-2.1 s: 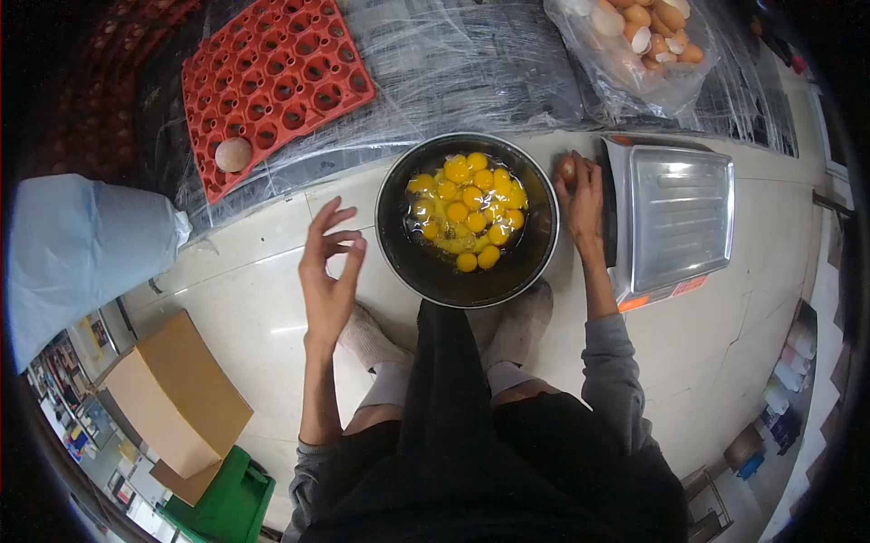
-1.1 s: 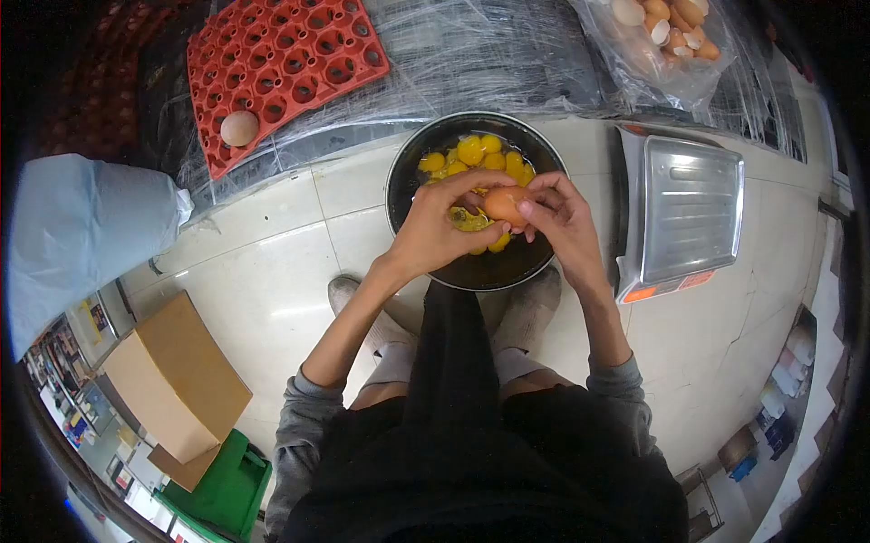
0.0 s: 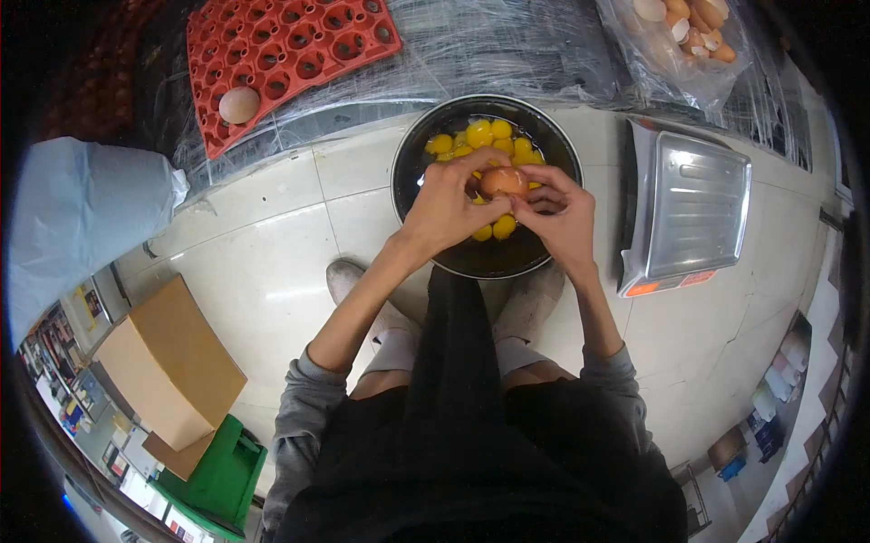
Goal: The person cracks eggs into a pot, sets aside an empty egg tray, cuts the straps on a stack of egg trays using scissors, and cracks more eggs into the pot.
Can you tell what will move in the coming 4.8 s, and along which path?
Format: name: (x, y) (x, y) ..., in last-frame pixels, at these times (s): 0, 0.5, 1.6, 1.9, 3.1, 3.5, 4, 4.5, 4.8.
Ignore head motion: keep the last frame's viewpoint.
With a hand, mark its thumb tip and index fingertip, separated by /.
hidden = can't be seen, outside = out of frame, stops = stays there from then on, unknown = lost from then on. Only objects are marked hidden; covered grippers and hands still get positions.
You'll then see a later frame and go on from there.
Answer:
brown egg: (503, 182) (506, 175) (497, 164) (501, 151) (451, 123) (492, 155) stops
left hand: (510, 200)/(505, 166) (500, 193)/(503, 155) (482, 174)/(484, 151) (488, 155)/(493, 134) (442, 133)/(439, 103) (488, 169)/(481, 132) (482, 171)/(482, 136) (481, 166)/(482, 133) (480, 163)/(481, 135)
right hand: (509, 201)/(518, 170) (509, 194)/(520, 160) (517, 174)/(518, 153) (535, 150)/(530, 136) (592, 74)/(596, 58) (498, 173)/(505, 136) (498, 175)/(502, 139) stops

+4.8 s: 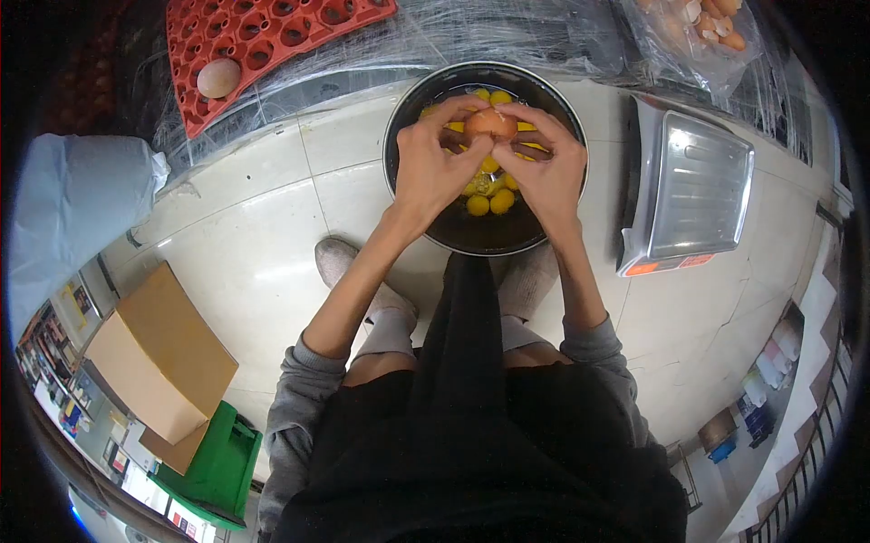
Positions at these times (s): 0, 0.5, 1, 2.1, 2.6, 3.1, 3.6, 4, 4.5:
brown egg: (491, 126) (492, 124) (490, 129) (491, 125) (507, 123) (556, 120) (517, 127) (544, 127) hidden
left hand: (482, 133)/(483, 103) (483, 132)/(486, 102) (489, 144)/(486, 110) (485, 139)/(484, 106) (473, 137)/(480, 104) (449, 120)/(462, 76) (501, 136)/(493, 84) (535, 160)/(533, 97) (338, 160)/(331, 151)
right hand: (496, 142)/(502, 108) (499, 138)/(506, 107) (500, 142)/(510, 108) (499, 141)/(505, 109) (524, 133)/(523, 105) (560, 142)/(567, 110) (543, 144)/(541, 117) (573, 137)/(546, 110) unknown

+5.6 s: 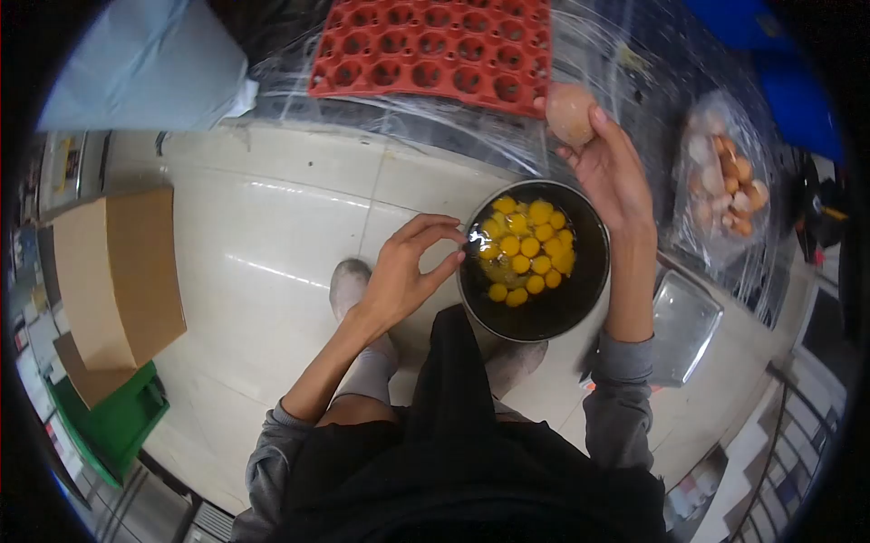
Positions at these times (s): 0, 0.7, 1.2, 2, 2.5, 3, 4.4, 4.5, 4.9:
pale beige egg: (571, 114) (711, 237) (640, 262) (615, 258) (615, 258) (633, 257) (556, 258) (559, 257) (565, 262)
left hand: (460, 258)/(461, 240) (493, 271)/(496, 255) (495, 271)/(498, 254) (499, 275)/(502, 258) unknown
right hand: (592, 110)/(562, 92) (729, 248)/(716, 222) (639, 259)/(656, 253) (608, 262)/(629, 246) (609, 260)/(630, 246) (638, 257)/(644, 254) (559, 278)/(568, 251) (562, 277)/(572, 248) (579, 281)/(580, 252)

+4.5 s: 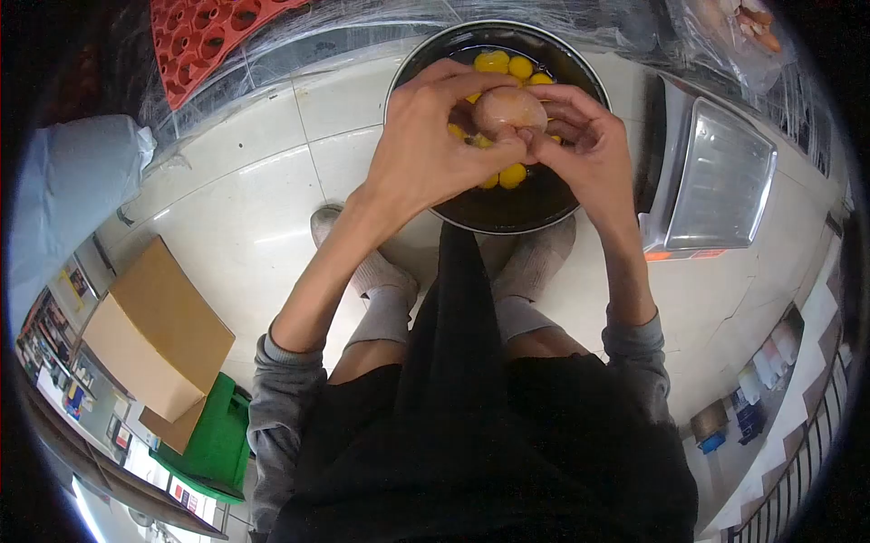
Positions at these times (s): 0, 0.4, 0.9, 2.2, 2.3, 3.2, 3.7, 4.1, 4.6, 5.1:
pale beige egg: (510, 114) (515, 118) hidden (498, 113) (499, 109) (497, 103) (496, 101) (515, 95) (600, 90) (541, 115)
left hand: (506, 136)/(510, 84) (507, 135)/(508, 83) (545, 455)/(644, 330) (499, 123)/(492, 79) (500, 124)/(493, 78) (490, 119)/(490, 79) (484, 103)/(485, 73) (457, 98)/(454, 59) (444, 89)/(432, 33) (540, 148)/(526, 82)
right hand: (516, 141)/(523, 95) (534, 141)/(530, 97) (576, 438)/(654, 337) (505, 134)/(510, 88) (503, 131)/(513, 85) (512, 120)/(513, 87) (529, 112)/(516, 82) (527, 113)/(531, 78) (597, 118)/(621, 87) (568, 137)/(543, 102)

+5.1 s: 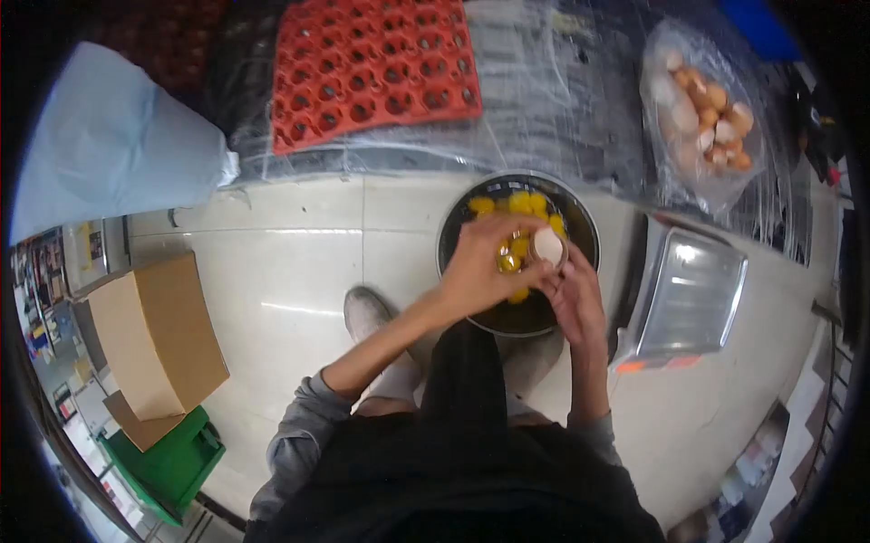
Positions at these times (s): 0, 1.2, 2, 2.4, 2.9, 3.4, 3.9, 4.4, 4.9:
pale beige egg: (548, 247) (801, 134) hidden hidden hidden hidden hidden hidden hidden
red plastic egg tray: (374, 65) (372, 53) (376, 49) outside hidden hidden hidden hidden hidden
left hand: (544, 268)/(543, 226) (294, 126)/(270, 127) (295, 134)/(276, 133) (135, 116)/(144, 106) unknown
right hand: (564, 263)/(551, 238) (808, 147)/(810, 144) (475, 90)/(473, 80) (632, 55)/outside unknown

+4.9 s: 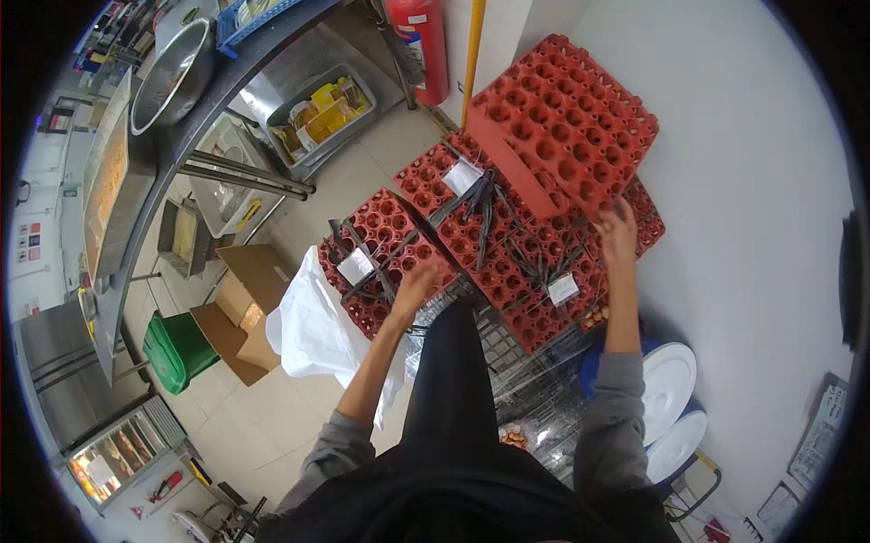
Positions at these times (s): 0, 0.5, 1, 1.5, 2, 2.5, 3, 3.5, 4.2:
red plastic egg tray: (567, 119) (563, 147) (557, 137) (560, 149) stops
left hand: (434, 267)/(440, 261) (513, 180)/(494, 159) (534, 177)/(510, 161) (511, 326)/(509, 317) (510, 318)/(499, 301) (501, 318)/(495, 308) (503, 317)/(498, 317) (505, 316)/(502, 320) (504, 326)/(499, 330)
right hand: (604, 213)/(615, 195) (656, 189)/(651, 162) (636, 157)/(642, 153) (583, 261)/(591, 255) (509, 383)/(512, 376) (500, 450)/(499, 445) (558, 342)/(560, 337) (561, 257)/(560, 257) (568, 268)/(574, 277)

